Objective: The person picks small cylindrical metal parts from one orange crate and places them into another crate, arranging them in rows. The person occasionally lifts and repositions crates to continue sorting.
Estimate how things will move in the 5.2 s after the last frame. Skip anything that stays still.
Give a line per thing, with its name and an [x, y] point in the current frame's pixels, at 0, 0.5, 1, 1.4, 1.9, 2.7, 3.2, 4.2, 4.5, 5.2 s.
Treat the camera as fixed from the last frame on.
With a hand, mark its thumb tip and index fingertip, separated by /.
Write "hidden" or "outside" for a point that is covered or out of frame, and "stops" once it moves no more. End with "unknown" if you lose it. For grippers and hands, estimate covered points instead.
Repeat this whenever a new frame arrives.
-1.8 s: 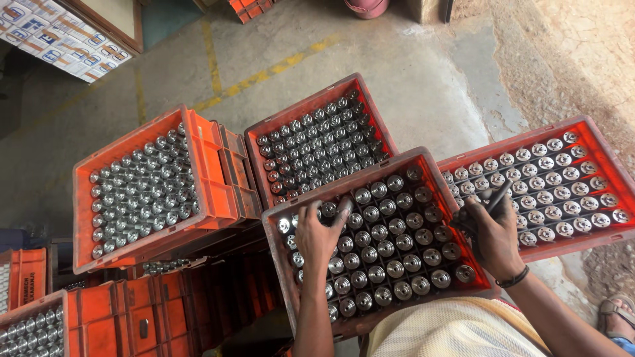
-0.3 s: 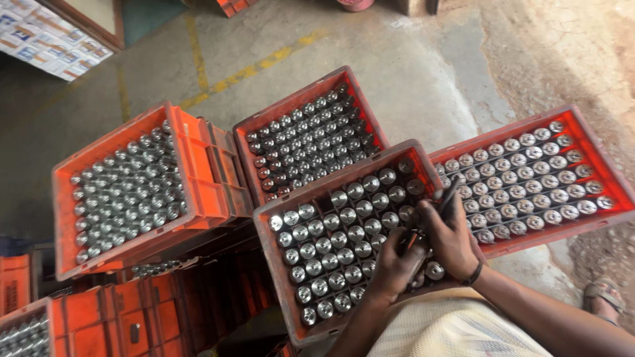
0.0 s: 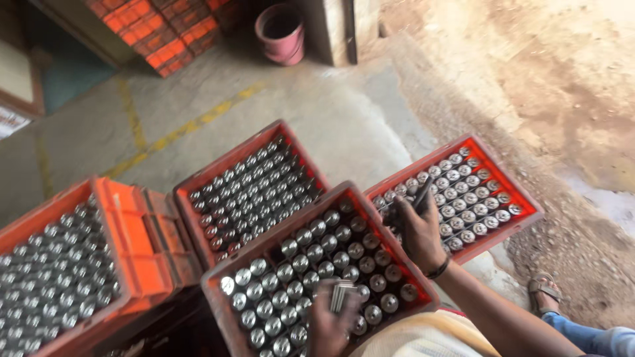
dark rod-shaped gauge tool: [419, 199] [421, 222] [415, 222] [380, 235] [378, 236] [424, 213] [420, 220] [379, 234] [417, 205] [428, 214]
shiny cylindrical metal part: [339, 296] [290, 248] stops
shiny cylindrical metal part: [258, 267] [264, 267] [253, 277] [353, 284] [363, 292] [275, 265] [292, 243] stops
shiny cylindrical metal part: [242, 277] [242, 277] [242, 277] [242, 277] [242, 277] [245, 280] [247, 282] [361, 287] [250, 279] [271, 265]
left hand: [357, 294]/[348, 284] [277, 269]/[257, 263] [248, 284]/[257, 264] [366, 282]/[355, 269] [365, 271]/[371, 267] [276, 268]/[262, 257] [253, 263]/[233, 250] [384, 278]/[377, 265] [276, 252]/[257, 250] [264, 273]/[239, 267]
right hand: [397, 200]/[406, 189] [403, 219]/[410, 215] [397, 221]/[404, 218] [362, 240]/[368, 232] [363, 239]/[369, 231] [408, 214]/[413, 209] [403, 222]/[407, 217] [364, 237]/[369, 229] [400, 207]/[405, 202] [413, 214]/[415, 213]

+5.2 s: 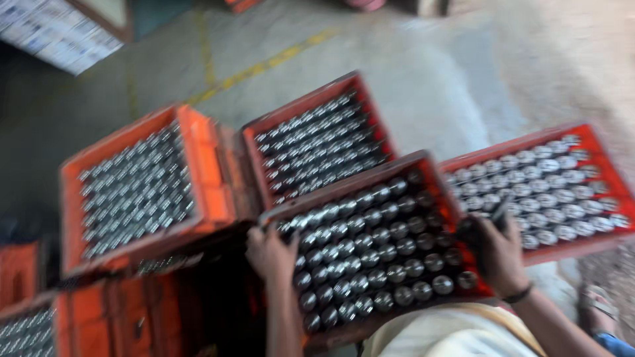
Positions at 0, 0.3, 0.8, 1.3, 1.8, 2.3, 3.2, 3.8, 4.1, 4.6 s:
dark rod-shaped gauge tool: [493, 218] [496, 215] [490, 219] [497, 227] [473, 220] [468, 233] [511, 218] [482, 240] [505, 264] [476, 284]
small steel gauge with pin handle: hidden [258, 233] [269, 231] [280, 230] [347, 242] [430, 258] [341, 242] [291, 233] [290, 248] [289, 270]
shiny cylindrical metal part: hidden hidden hidden [307, 245] [389, 255] [439, 278] [307, 250] hidden hidden hidden
left hand: [297, 236]/[275, 225] [292, 233]/[282, 232] [301, 236]/[285, 228] [313, 235]/[300, 225] [399, 271]/[391, 255] [453, 288]/[448, 273] [314, 244]/[300, 233] [328, 242]/[307, 225] [340, 263]/[314, 246] [418, 283]/[416, 269]
right hand: [474, 214]/[477, 213] [475, 215]/[483, 212] [471, 221]/[478, 217] [478, 230]/[484, 225] [454, 223]/[461, 215] [449, 240]/[456, 230] [491, 218]/[500, 209] [455, 244]/[456, 227] [478, 269]/[485, 239] [468, 303]/[458, 274]

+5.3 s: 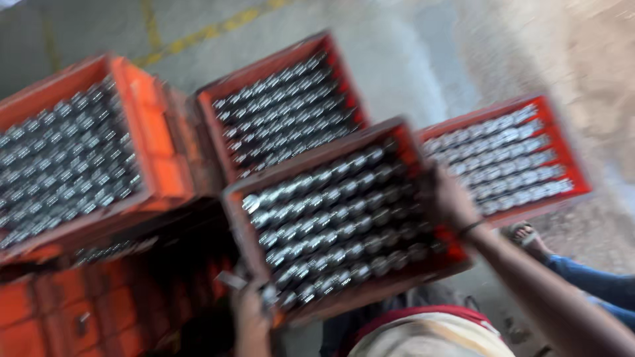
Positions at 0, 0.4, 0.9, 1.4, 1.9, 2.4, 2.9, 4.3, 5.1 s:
worn dark red crate of metal parts: [342, 220] [344, 224] [371, 297] outside outside outside outside stops
bright orange crate of metal parts: [501, 164] [501, 164] hidden hidden hidden hidden hidden [455, 195] [500, 223]
small steel gauge with pin handle: [238, 284] [245, 296] outside outside outside outside outside [317, 284] [430, 189]
left hand: [265, 269]/[250, 247] [256, 283]/[254, 283] outside outside outside outside outside [333, 269]/[334, 250] [437, 182]/[430, 167]
right hand: [412, 163]/[422, 162] [382, 184]/[414, 206] unknown

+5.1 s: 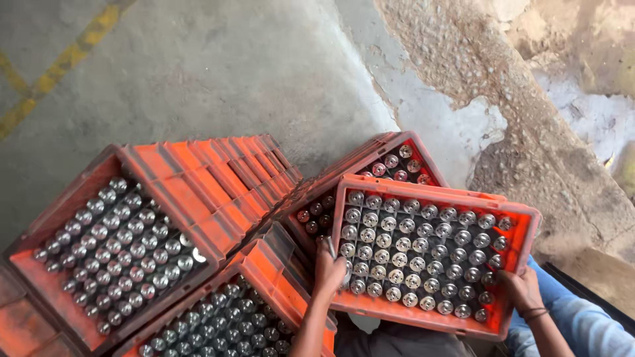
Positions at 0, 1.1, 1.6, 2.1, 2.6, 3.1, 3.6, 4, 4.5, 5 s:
bright orange crate of metal parts: [425, 256] outside outside outside stops
small steel gauge with pin handle: [334, 255] outside outside outside hidden hidden hidden hidden outside hidden
left hand: [341, 245]/[333, 221] outside outside outside outside outside outside outside outside outside
right hand: [483, 254]/[477, 245] [396, 300]/[388, 288] [315, 338]/[312, 322] outside outside outside outside outside outside outside

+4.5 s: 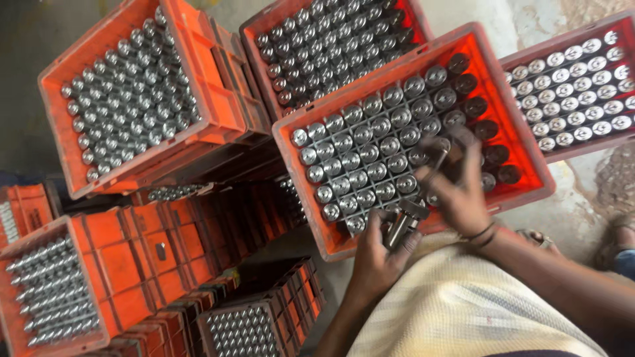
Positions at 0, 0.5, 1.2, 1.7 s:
dark rod-shaped gauge tool: [437, 164] [549, 108] [496, 143] [450, 147]
shiny cylindrical metal part: [399, 231] [354, 247] hidden hidden
left hand: [418, 238]/[396, 217] [372, 250]/[355, 232] [349, 231]/[330, 224] unknown
right hand: [428, 173]/[447, 134] [510, 111]/[530, 101] [466, 136]/[467, 118] [411, 138]/[440, 103]

